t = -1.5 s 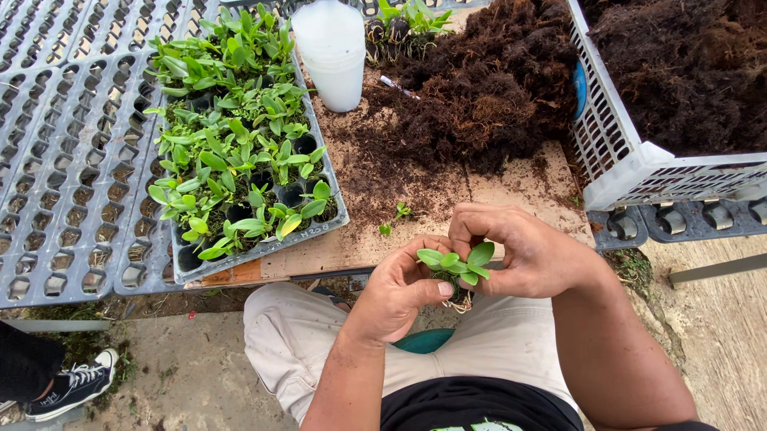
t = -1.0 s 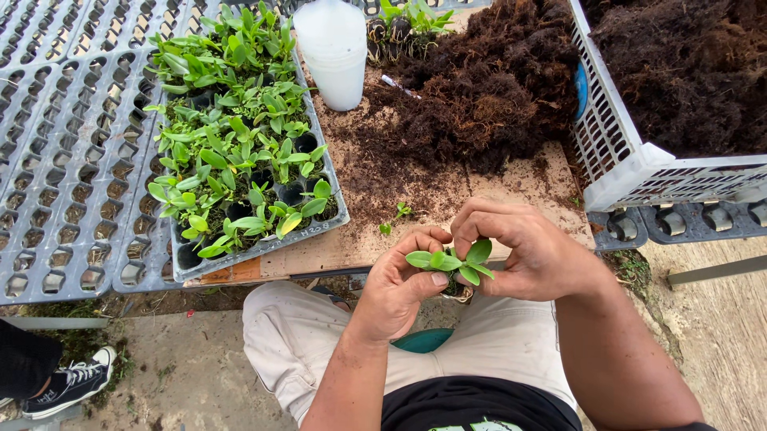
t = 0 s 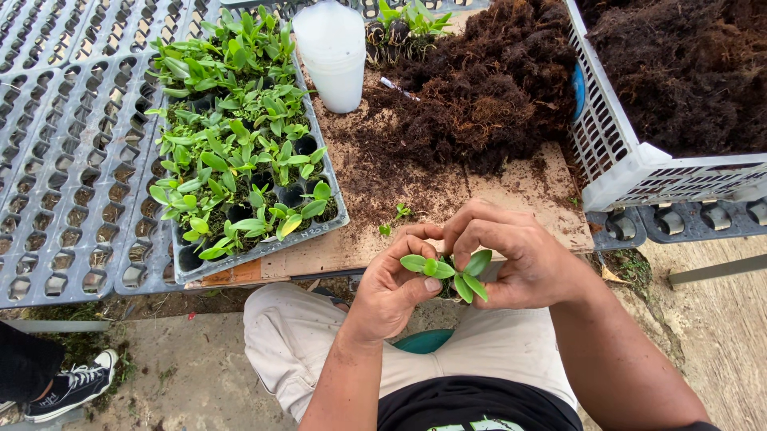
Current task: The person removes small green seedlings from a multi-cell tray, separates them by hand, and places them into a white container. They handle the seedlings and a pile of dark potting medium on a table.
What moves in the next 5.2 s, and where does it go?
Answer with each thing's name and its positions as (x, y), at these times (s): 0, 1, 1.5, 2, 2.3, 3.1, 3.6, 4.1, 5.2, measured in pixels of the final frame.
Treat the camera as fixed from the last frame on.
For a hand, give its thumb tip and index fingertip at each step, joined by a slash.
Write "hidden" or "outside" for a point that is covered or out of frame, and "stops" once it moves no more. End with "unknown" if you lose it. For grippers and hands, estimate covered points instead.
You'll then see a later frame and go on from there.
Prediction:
small green seedling with dark root plug: (434, 273) (437, 271) (435, 278) (431, 274) (428, 273) (426, 271) (395, 262) (362, 239) (380, 232)
bare-root seedling with broad green leaves: (469, 275) (466, 266) (463, 270) (470, 264) (471, 264) (465, 271) (504, 224) (455, 209) (417, 203)
left hand: (440, 282)/(431, 265) (445, 283)/(438, 262) (448, 291)/(437, 270) (440, 279)/(428, 266) (436, 278)/(425, 267) (436, 283)/(425, 265) (400, 272)/(386, 263) (374, 262)/(355, 231) (391, 254)/(358, 218)
right hand: (450, 284)/(463, 271) (451, 281)/(452, 264) (449, 287)/(456, 272) (447, 278)/(452, 270) (446, 275)/(453, 268) (443, 281)/(451, 272) (475, 233)/(476, 232) (445, 220)/(445, 204) (394, 254)/(396, 182)

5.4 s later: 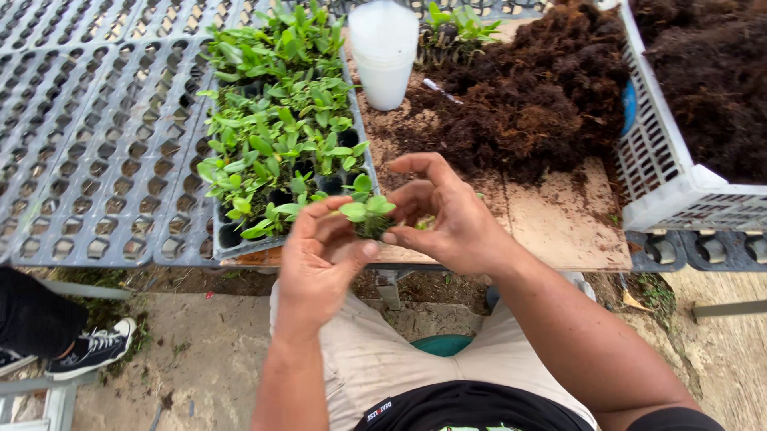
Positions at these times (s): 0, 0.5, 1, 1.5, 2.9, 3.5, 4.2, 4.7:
small green seedling with dark root plug: (370, 218) (201, 260) (228, 245) (236, 232) (240, 235) (247, 231) stops
left hand: (383, 247)/(348, 197) (199, 277)/(160, 253) (238, 257)/(194, 238) (234, 239)/(196, 218) (252, 250)/(194, 201) (249, 246)/(193, 205) stops
right hand: (385, 240)/(393, 164) (251, 258)/(215, 204) (263, 229)/(226, 193) (275, 223)/(221, 172) (260, 222)/(202, 166) (260, 195)/(222, 138) (258, 191)/(216, 158) (249, 188)/(231, 146)

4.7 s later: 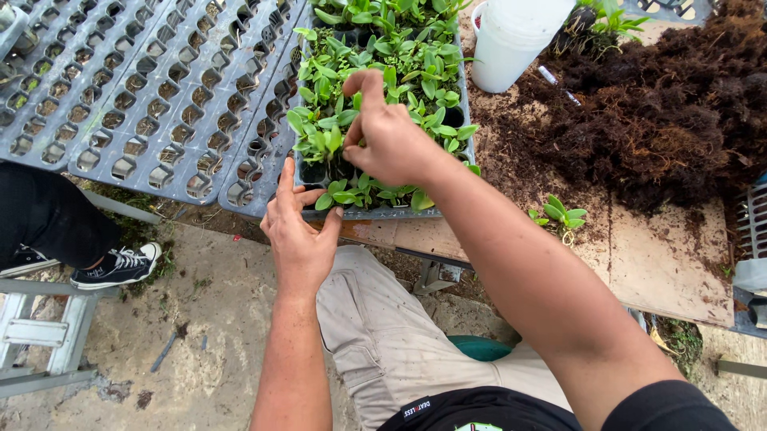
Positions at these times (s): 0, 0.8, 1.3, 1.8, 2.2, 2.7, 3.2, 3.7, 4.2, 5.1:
small green seedling with dark root plug: (332, 153) (525, 213) (623, 280) (639, 292) (623, 293) (645, 295) (622, 287) (621, 295) (629, 307) (606, 314)
bare-root seedling with long light-green leaves: hidden (533, 191) (658, 275) (700, 327) (686, 311) (704, 301) (660, 283) (669, 298) (685, 314) (645, 313)
left hand: (339, 214)/(287, 163) (506, 242)/(481, 205) (601, 311)/(574, 265) (635, 319)/(597, 282) (614, 306)/(592, 303) (624, 313)/(584, 262) (622, 314)/(592, 247) (617, 325)/(591, 248) (627, 330)/(603, 260) (613, 330)/(595, 298)
right hand: (351, 151)/(346, 101) (573, 232)/(634, 170) (671, 296)/(716, 238) (684, 340)/outside (650, 339)/(724, 262) (678, 327)/(724, 245) (655, 322)/(709, 247) (653, 334)/(698, 238) (661, 335)/(725, 253) (635, 335)/(675, 252)

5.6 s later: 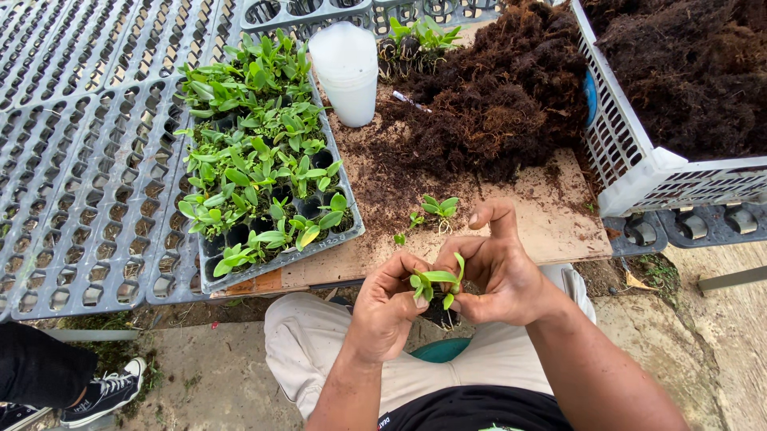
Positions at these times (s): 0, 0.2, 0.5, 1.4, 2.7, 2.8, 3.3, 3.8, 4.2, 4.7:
small green seedling with dark root plug: (429, 296) (429, 293) (429, 301) (413, 278) (345, 269) (350, 266) (362, 266) (225, 263) (156, 276) (201, 266)
bare-root seedling with long light-green leaves: (454, 280) (448, 282) (448, 287) (441, 270) (447, 237) (435, 230) (403, 218) stops
left hand: (426, 301)/(424, 277) (436, 301)/(427, 285) (428, 310)/(421, 295) (433, 301)/(407, 242) (352, 278)/(308, 237) (358, 277)/(310, 238) (367, 283)/(323, 238) (248, 280)/(179, 250) (177, 285)/(115, 280) (215, 277)/(166, 255)
right hand: (451, 300)/(474, 234) (448, 302)/(470, 246) (447, 308)/(475, 256) (438, 288)/(460, 236) (447, 257)/(456, 207) (433, 248)/(437, 205) (379, 280)/(382, 233) (255, 268)/(227, 221) (215, 274)/(180, 264) (231, 271)/(177, 242)

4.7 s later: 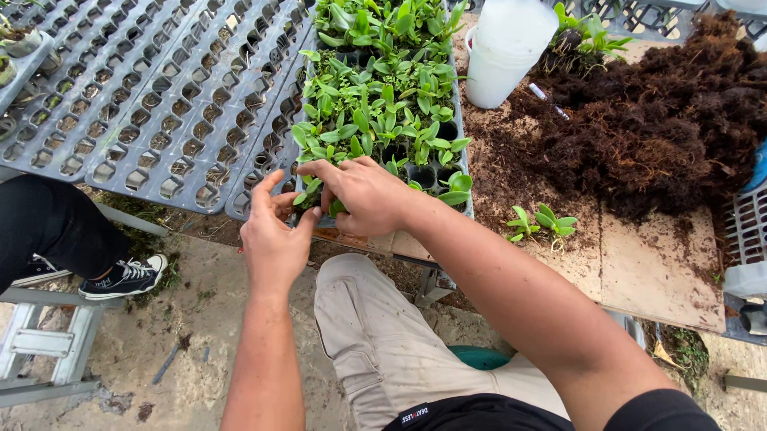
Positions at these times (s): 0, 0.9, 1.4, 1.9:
left hand: (317, 213)/(279, 175) (311, 211)/(294, 153) (293, 210)/(311, 148) (304, 219)/(280, 139)
right hand: (344, 214)/(302, 166) (347, 216)/(312, 166) (346, 217)/(316, 159) (339, 221)/(300, 163)

